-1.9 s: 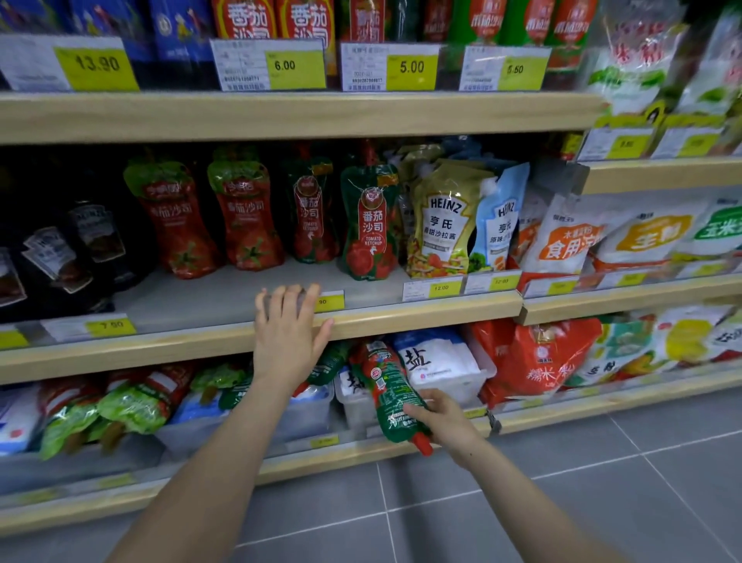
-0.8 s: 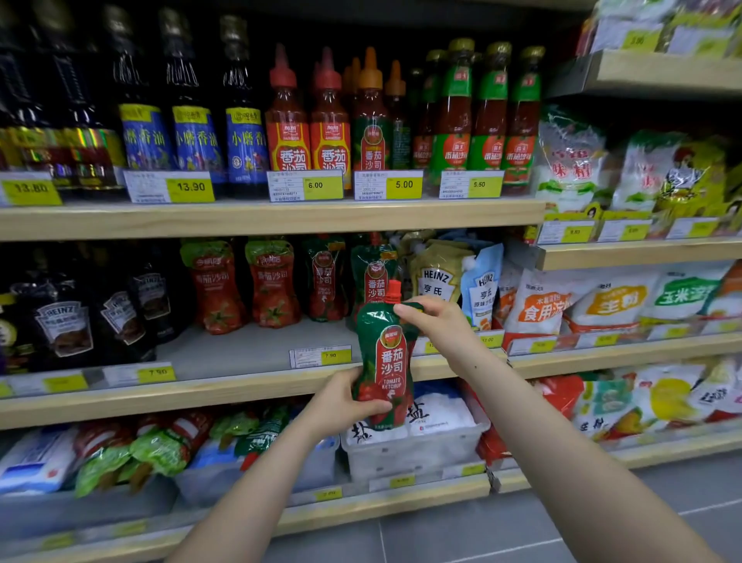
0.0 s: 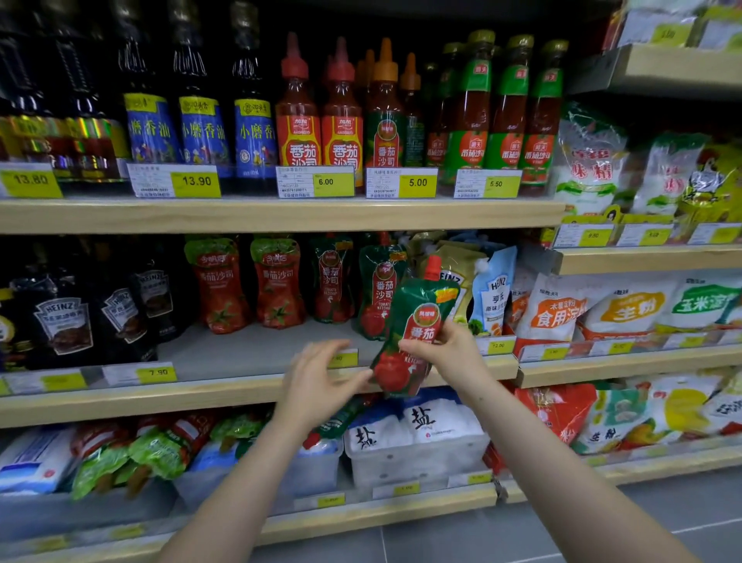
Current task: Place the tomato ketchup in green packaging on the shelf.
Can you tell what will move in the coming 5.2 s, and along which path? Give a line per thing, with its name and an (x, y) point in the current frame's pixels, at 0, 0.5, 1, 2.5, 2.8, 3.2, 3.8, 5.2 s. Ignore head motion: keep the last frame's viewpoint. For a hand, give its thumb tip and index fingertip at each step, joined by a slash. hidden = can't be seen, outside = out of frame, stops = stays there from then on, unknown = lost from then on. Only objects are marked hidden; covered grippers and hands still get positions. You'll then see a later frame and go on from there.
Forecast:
green ketchup pouch with red cap: (412, 331) (386, 295) (389, 304) (395, 299) stops
left hand: (370, 368)/(354, 344) (333, 373)/(316, 351) (366, 348)/(336, 311) (279, 373)/(270, 351) (276, 388)/(268, 356) (276, 387)/(269, 353) (279, 467)/(277, 419) (349, 446)/(343, 420)
right hand: (399, 344)/(408, 329) (373, 309)/(386, 293) (383, 320)/(401, 302) (352, 358)/(350, 333) (333, 374)/(322, 342) (331, 381)/(323, 343) (329, 441)/(319, 412) (338, 400)/(342, 384)

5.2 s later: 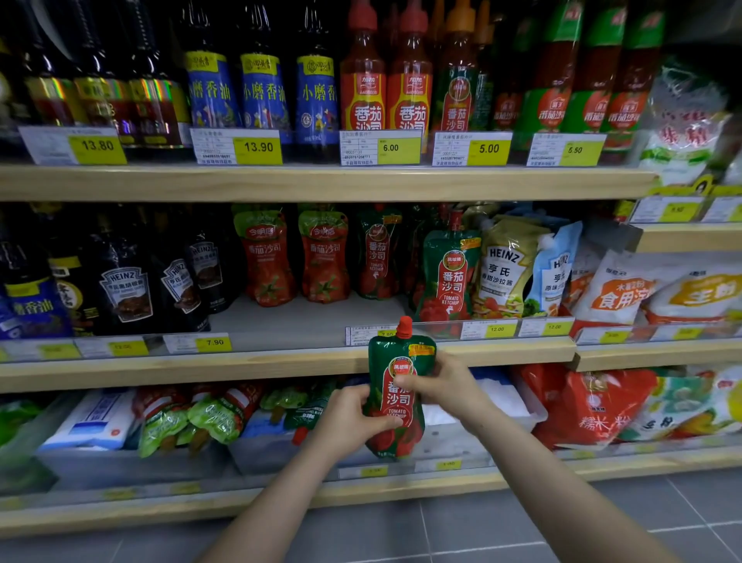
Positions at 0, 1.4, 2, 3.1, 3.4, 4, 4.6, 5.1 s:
green ketchup pouch with red cap: (398, 392) (368, 275) (369, 272) (368, 262) (374, 265) stops
green ketchup pouch with red cap: (311, 409) (311, 409) (311, 409) (311, 409) (311, 409) (311, 409) (329, 394) (348, 401)
left hand: (404, 421)/(396, 395) (326, 341)/(306, 339) (328, 341)/(306, 335) (327, 341)/(308, 333) (322, 409)/(310, 368) (292, 446)/(314, 400) (312, 430)/(317, 406) (351, 342)/(353, 330)
right hand: (396, 375)/(398, 360) (360, 285)/(370, 268) (361, 302)/(402, 271) (367, 294)/(396, 271) (389, 343)/(392, 318) (393, 345)/(392, 321) (393, 343)/(391, 318) (360, 374)/(356, 362)

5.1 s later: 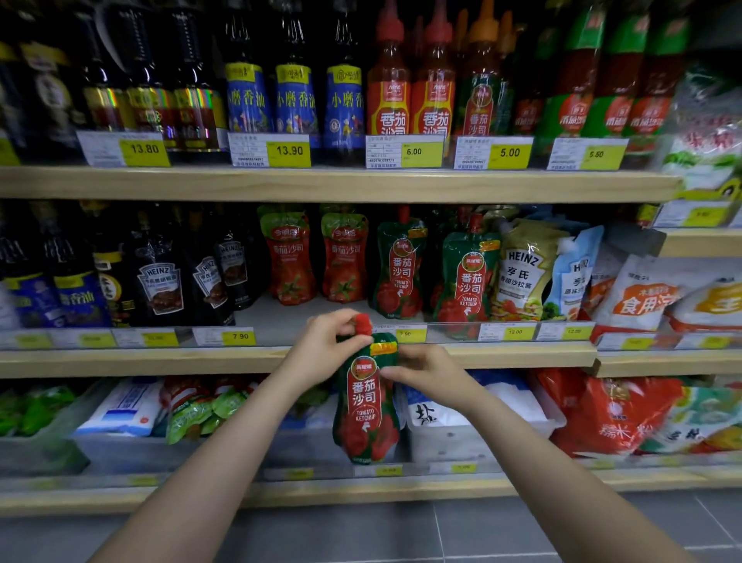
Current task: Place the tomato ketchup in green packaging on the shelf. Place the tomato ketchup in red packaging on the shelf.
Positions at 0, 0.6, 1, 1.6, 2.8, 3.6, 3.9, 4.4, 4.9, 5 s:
green ketchup pouch with red cap: (368, 395) (389, 385) (392, 383) (401, 390) (420, 286) (408, 274) stops
left hand: (371, 338)/(373, 326) (399, 413)/(394, 390) (401, 413)/(393, 388) (412, 420)/(405, 399) (361, 350)/(346, 319) (349, 364)/(335, 325) (329, 362)/(313, 320) (288, 365)/(276, 325) (288, 366)/(275, 323) (285, 372)/(273, 328)
right hand: (379, 369)/(375, 358) (402, 327)/(392, 336) (401, 323)/(394, 332) (405, 334)/(405, 322) (410, 308)/(422, 287) (398, 299)/(418, 275) (368, 331)/(370, 298) (346, 350)/(340, 323) stops

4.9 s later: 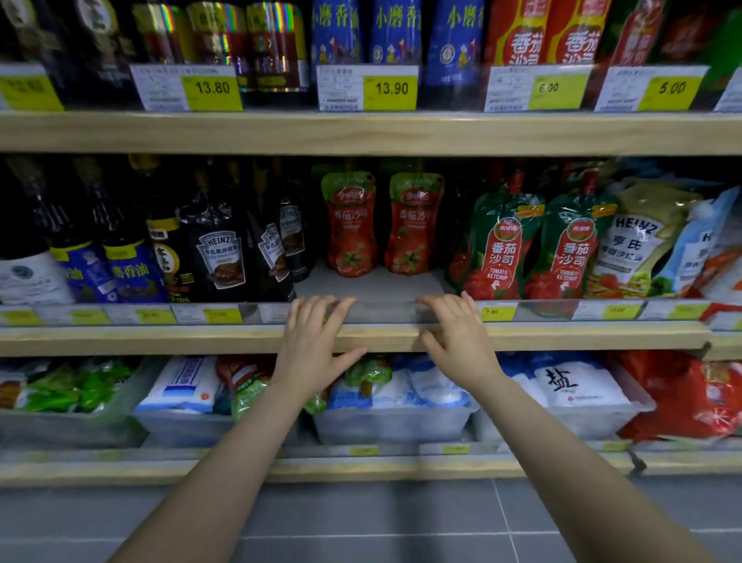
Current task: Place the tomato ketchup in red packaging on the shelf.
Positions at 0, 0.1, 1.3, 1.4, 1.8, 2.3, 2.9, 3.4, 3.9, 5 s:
red ketchup pouch with light green top: (369, 373) (369, 373) (369, 368) (368, 369) (384, 385) (386, 378) (414, 383) (428, 341) (411, 245) (410, 234)
left hand: (365, 346)/(348, 299) (363, 353)/(348, 305) (323, 445)/(325, 396) (323, 445)/(325, 396) (371, 440)/(369, 383) (392, 394)/(393, 364) (420, 419)/(409, 396) (421, 372)/(407, 349) (358, 320)/(334, 308) (359, 316)/(334, 307)
right hand: (426, 329)/(418, 298) (426, 333)/(419, 296) (363, 392)/(367, 390) (368, 393)/(367, 394) (413, 428)/(407, 421) (402, 376)/(401, 372) (438, 324)/(426, 335) (417, 335)/(433, 309) (404, 248)/(419, 218) (406, 266)/(430, 243)

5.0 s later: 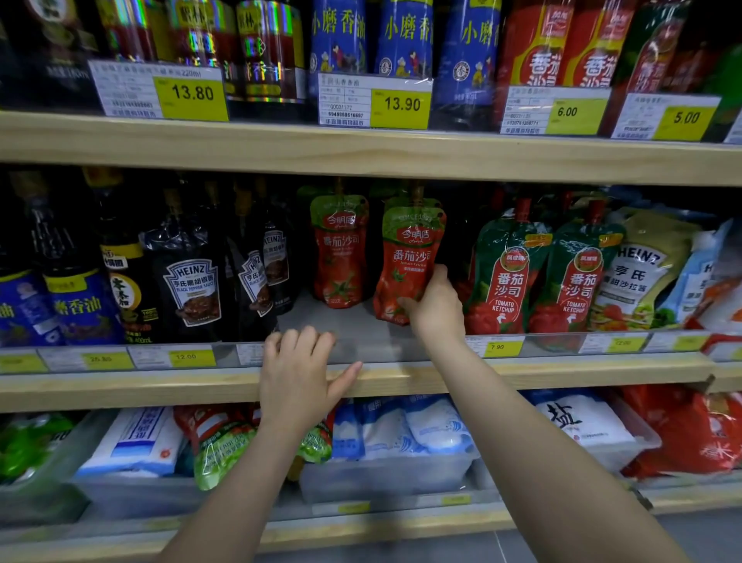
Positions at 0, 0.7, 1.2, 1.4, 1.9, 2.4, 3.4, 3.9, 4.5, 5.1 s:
red ketchup pouch with light green top: (407, 262) (423, 255) stops
red ketchup pouch with light green top: (318, 436) (318, 436) (318, 436) (328, 440) (343, 442) (365, 444) (472, 272) (486, 343) (467, 260) (431, 287)
left hand: (353, 355)/(323, 344) (355, 355)/(325, 342) (278, 504)/(303, 453) (306, 501)/(321, 469) (321, 488)/(346, 439) (348, 374)/(342, 372) (462, 210)/(447, 211) (479, 308)/(468, 283) (463, 290)/(458, 248) (437, 314)/(423, 285)
right hand: (402, 297)/(428, 272) (469, 368)/(467, 332) (468, 369)/(459, 332) (469, 369)/(459, 330) (467, 371)/(458, 329) (499, 372)/(492, 326) (513, 361)/(510, 324) (468, 392)/(464, 357) (534, 339)/(530, 321) (539, 345)/(528, 331)

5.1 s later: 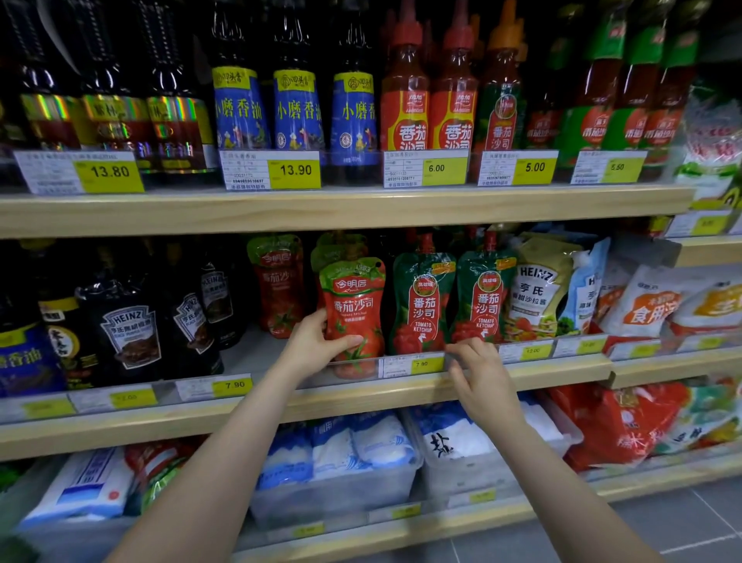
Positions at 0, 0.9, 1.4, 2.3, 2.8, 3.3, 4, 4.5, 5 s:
red ketchup pouch with light green top: (159, 468) (159, 468) (144, 464) (249, 457) (274, 406) (244, 317) (264, 308) stops
left hand: (364, 339)/(352, 313) (193, 557)/(193, 485) (162, 508)/(174, 474) (259, 460)/(238, 411) (279, 461)/(264, 427) (181, 409)/(171, 379) (182, 408)/(173, 376) (181, 405)/(175, 376) (202, 518)/(197, 453)
right hand: (454, 360)/(447, 347) (275, 405)/(260, 370) (274, 410)/(256, 370) (266, 429)/(257, 432) (244, 434)/(283, 387) (223, 331)/(268, 300) (267, 340)/(299, 310) (273, 333)/(304, 302) (261, 406)/(265, 364)

